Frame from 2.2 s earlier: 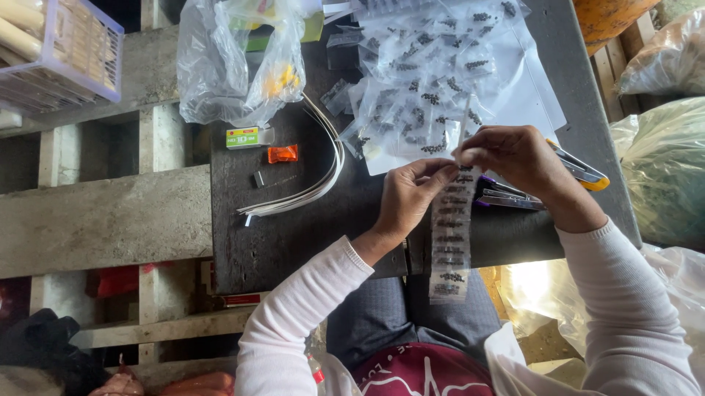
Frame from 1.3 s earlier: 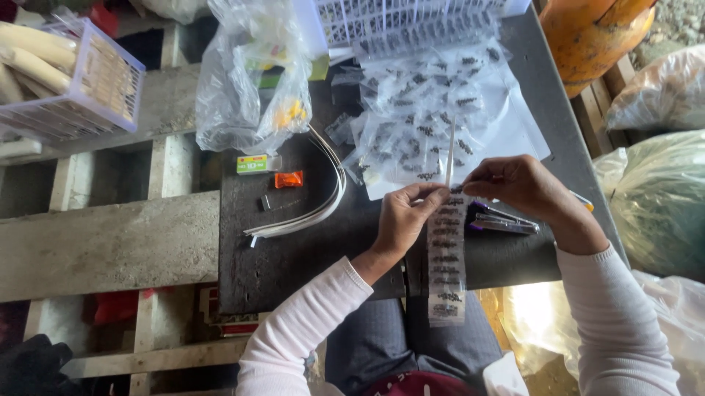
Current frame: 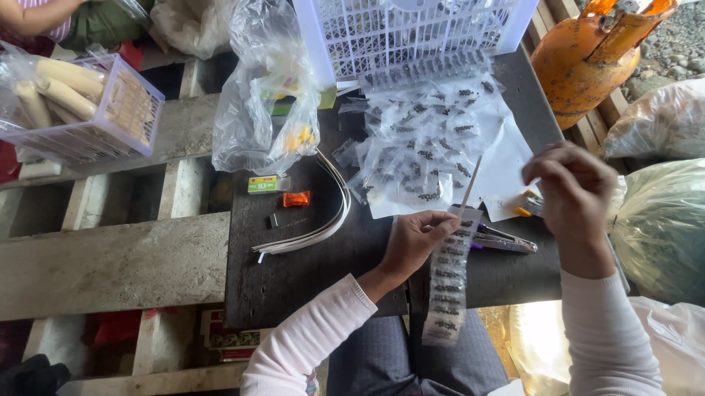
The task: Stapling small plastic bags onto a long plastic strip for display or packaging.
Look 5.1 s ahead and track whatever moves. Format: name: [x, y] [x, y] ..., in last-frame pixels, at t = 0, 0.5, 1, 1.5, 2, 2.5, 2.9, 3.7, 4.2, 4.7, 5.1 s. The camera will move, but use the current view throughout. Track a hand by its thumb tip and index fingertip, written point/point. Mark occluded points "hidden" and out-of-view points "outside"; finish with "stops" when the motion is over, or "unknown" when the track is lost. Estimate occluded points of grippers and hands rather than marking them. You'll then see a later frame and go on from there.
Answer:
purple and metal stapler: [503, 240] [487, 237] [514, 219] [504, 207] [482, 216] stops
right hand: [538, 162]/[533, 172] [475, 250]/[480, 213] [494, 236]/[495, 200] [480, 228]/[482, 186] [461, 234]/[461, 210] [460, 231]/[460, 211] [460, 231]/[459, 210] [455, 228]/[463, 211] [456, 230]/[465, 213] [456, 229]/[468, 215] [459, 226]/[471, 215]

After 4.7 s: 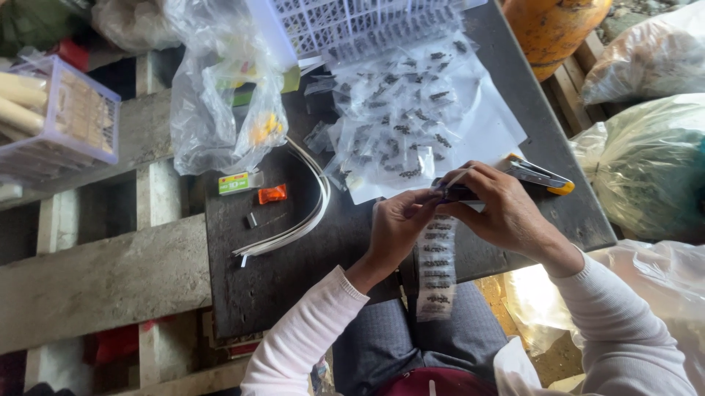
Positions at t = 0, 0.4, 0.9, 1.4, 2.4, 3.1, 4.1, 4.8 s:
long strip of stapled small plastic bags: [436, 251] [441, 250] [441, 250] [434, 245] [429, 243] [424, 236] stops
purple and metal stapler: [457, 192] [461, 192] [460, 192] [488, 194] [494, 199] stops
left hand: [441, 202]/[441, 193] [448, 205]/[447, 195] [446, 202]/[445, 197] [437, 193]/[436, 188] [426, 192]/[428, 188] [422, 182]/[420, 180] [409, 171]/[405, 176] [415, 176]/[412, 179]
right hand: [437, 209]/[447, 193] [440, 205]/[450, 192] [440, 203]/[449, 195] [468, 212]/[479, 175] [464, 105]/[466, 105] [447, 151]/[441, 144] [449, 138]/[456, 122] [433, 142]/[441, 134]

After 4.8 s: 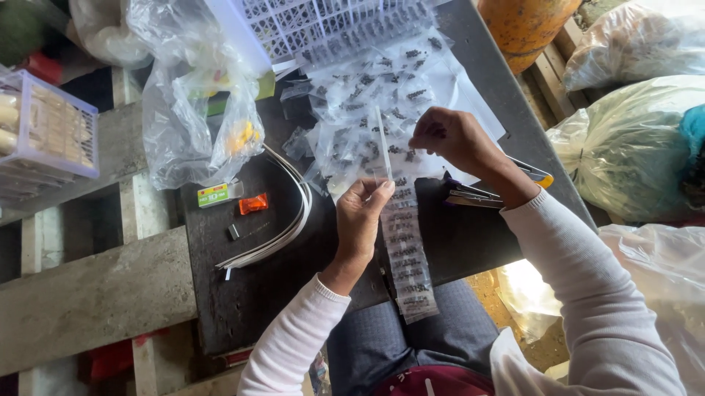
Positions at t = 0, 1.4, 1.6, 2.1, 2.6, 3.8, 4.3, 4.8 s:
long strip of stapled small plastic bags: [404, 242] [419, 246] [422, 247] [420, 249] [420, 249] [419, 250] [410, 245] [407, 247]
small clear bag of black peppercorns: [411, 155] [408, 178] [411, 180] [412, 181] [434, 164] [438, 167] [447, 145] [407, 179]
left hand: [392, 181]/[390, 184] [422, 197]/[419, 191] [424, 199]/[421, 195] [420, 199]/[416, 197] [420, 199]/[419, 192] [418, 197]/[416, 193] [400, 193]/[402, 188] [402, 195]/[404, 191]
right hand: [410, 144]/[418, 135] [403, 174]/[402, 168] [402, 174]/[405, 172] [403, 184]/[405, 182] [417, 182]/[417, 179] [422, 181]/[421, 180] [450, 138]/[459, 149] [408, 171]/[409, 172]

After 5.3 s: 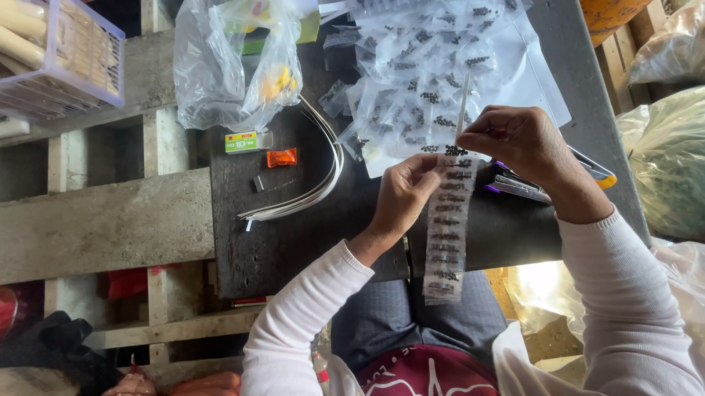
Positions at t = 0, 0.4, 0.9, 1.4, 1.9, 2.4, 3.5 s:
purple and metal stapler: [519, 186] [519, 186] [519, 186] [519, 186] [519, 186] [519, 186] [518, 152]
small clear bag of black peppercorns: [455, 151] [452, 151] [444, 157] [444, 158] [448, 159] [453, 161] [457, 167]
left hand: [450, 169]/[456, 164] [435, 161]/[447, 153] [449, 164]/[445, 159] [449, 163]/[446, 158] [444, 164]/[446, 158] [455, 164]/[451, 157] [452, 174]/[455, 165]
right hand: [458, 143]/[463, 143] [458, 142]/[461, 141] [449, 150]/[452, 149] [446, 151]/[450, 149] [481, 158]/[475, 144] [471, 158]/[475, 152] [493, 177]/[494, 129]

